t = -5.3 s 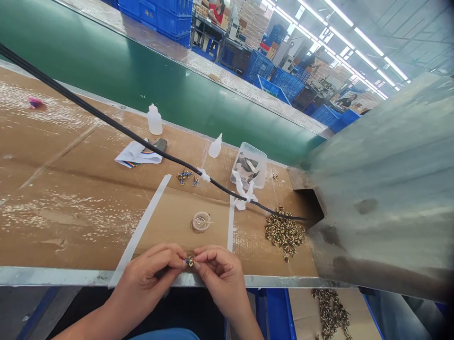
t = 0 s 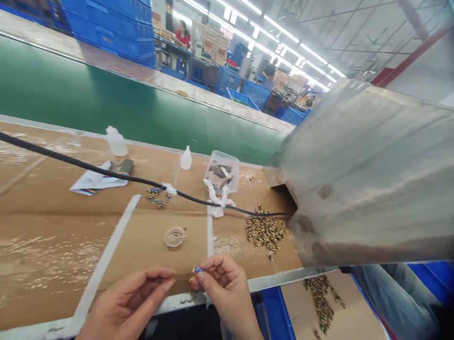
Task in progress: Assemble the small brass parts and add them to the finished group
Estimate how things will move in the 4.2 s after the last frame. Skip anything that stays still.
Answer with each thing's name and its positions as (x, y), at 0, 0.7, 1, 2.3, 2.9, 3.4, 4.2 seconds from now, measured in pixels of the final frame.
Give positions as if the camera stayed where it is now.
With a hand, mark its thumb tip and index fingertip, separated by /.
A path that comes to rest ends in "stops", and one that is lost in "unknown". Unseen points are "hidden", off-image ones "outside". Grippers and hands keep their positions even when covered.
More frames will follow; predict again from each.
small blue and brass stem: (198, 270) (173, 274) (160, 269) (153, 259) stops
thin wooden toothpick: (178, 237) (178, 237) (178, 237) (179, 239) (182, 238) (181, 240) (167, 255)
left hand: (168, 285)/(166, 275) (161, 285)/(173, 272) (160, 274)/(165, 271) (151, 261)/(156, 260) (153, 260)/(157, 258) (150, 256)/(157, 257) (149, 262)/(159, 259)
right hand: (197, 275)/(200, 270) (170, 279)/(171, 280) (177, 265)/(179, 267) (182, 240)/(178, 242) (189, 237)/(186, 243) (187, 238)/(184, 243) (182, 251)/(175, 258)

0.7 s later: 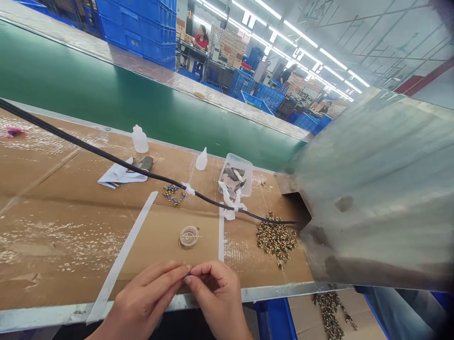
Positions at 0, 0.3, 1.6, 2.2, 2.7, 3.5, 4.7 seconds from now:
small blue and brass stem: (189, 272) (178, 266) (171, 255) stops
thin wooden toothpick: (193, 236) (193, 236) (194, 238) (197, 237) (196, 239) (185, 252) (181, 259)
left hand: (178, 282)/(190, 270) (178, 270)/(182, 268) (171, 257)/(173, 256) (173, 257)/(174, 254) (170, 252)/(174, 253) (169, 257)/(176, 256) (173, 262)/(175, 256)
right hand: (187, 277)/(188, 278) (194, 263)/(196, 266) (199, 240)/(195, 241) (206, 237)/(202, 242) (204, 238)/(200, 243) (201, 250)/(195, 257) (196, 265)/(188, 269)

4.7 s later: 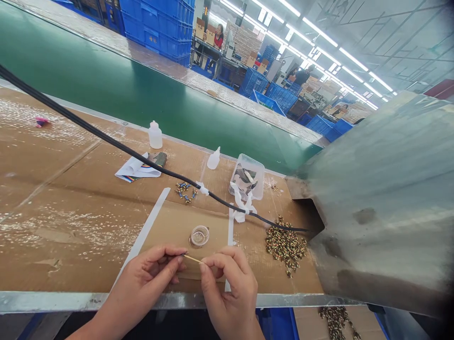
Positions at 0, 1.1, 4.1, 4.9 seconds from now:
small blue and brass stem: (182, 254) (183, 252) hidden (196, 271)
thin wooden toothpick: (194, 259) (199, 252) (203, 237) (203, 237)
small brass fitting: hidden hidden (271, 247) (206, 272)
right hand: (210, 267)/(202, 270) (220, 251)/(215, 260) (274, 250)/(268, 249) (209, 269)/(209, 271)

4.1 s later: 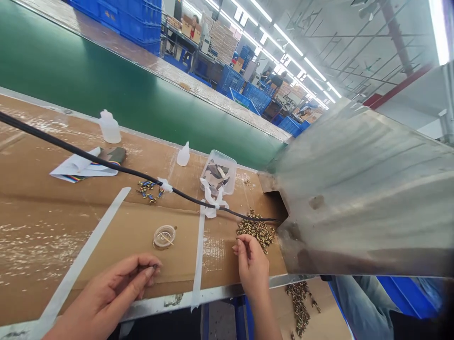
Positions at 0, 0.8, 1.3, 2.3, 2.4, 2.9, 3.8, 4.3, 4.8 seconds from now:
small blue and brass stem: hidden (153, 277) (155, 280) (159, 280) (159, 281) (160, 282) (160, 280) (159, 287) (159, 288)
small brass fitting: (238, 240) (164, 276) (164, 273) (164, 276) (164, 277) (164, 280) (164, 279) (163, 284) (163, 285)
right hand: (239, 242)/(235, 242) (166, 272)/(169, 274) (165, 275)/(167, 275) (167, 283)/(162, 282) (168, 284)/(162, 284) (171, 284)/(160, 289) (169, 282)/(163, 286) (169, 286)/(164, 295) (165, 288)/(161, 295)

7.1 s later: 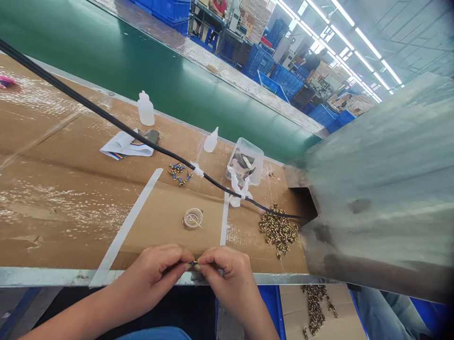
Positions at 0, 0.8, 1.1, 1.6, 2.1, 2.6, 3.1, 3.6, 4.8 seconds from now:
left hand: (186, 262)/(190, 273) (188, 263)/(191, 273) (187, 262)/(191, 273) (187, 263)/(191, 273) (187, 263)/(191, 273) (188, 263)/(191, 273) (188, 264)/(191, 273) (191, 261)/(193, 269) (190, 253)/(180, 278)
right hand: (201, 265)/(195, 272) (201, 265)/(194, 272) (201, 265)/(194, 272) (201, 265)/(196, 272) (201, 267)/(196, 273) (201, 266)/(196, 273) (201, 267)/(196, 273) (202, 266)/(197, 264) (202, 257)/(195, 261)

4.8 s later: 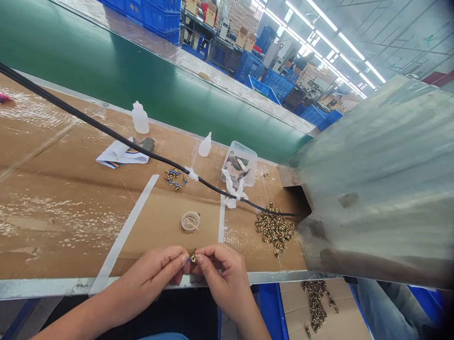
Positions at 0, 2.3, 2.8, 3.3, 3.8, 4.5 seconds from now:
small brass valve assembly: hidden (315, 320) (323, 317) (236, 279) (214, 268) (214, 270)
right hand: (200, 257)/(193, 263) (316, 321)/(315, 323) (324, 313)/(317, 316) (244, 280)/(235, 275) (220, 270)/(213, 264) (218, 271)/(215, 266)

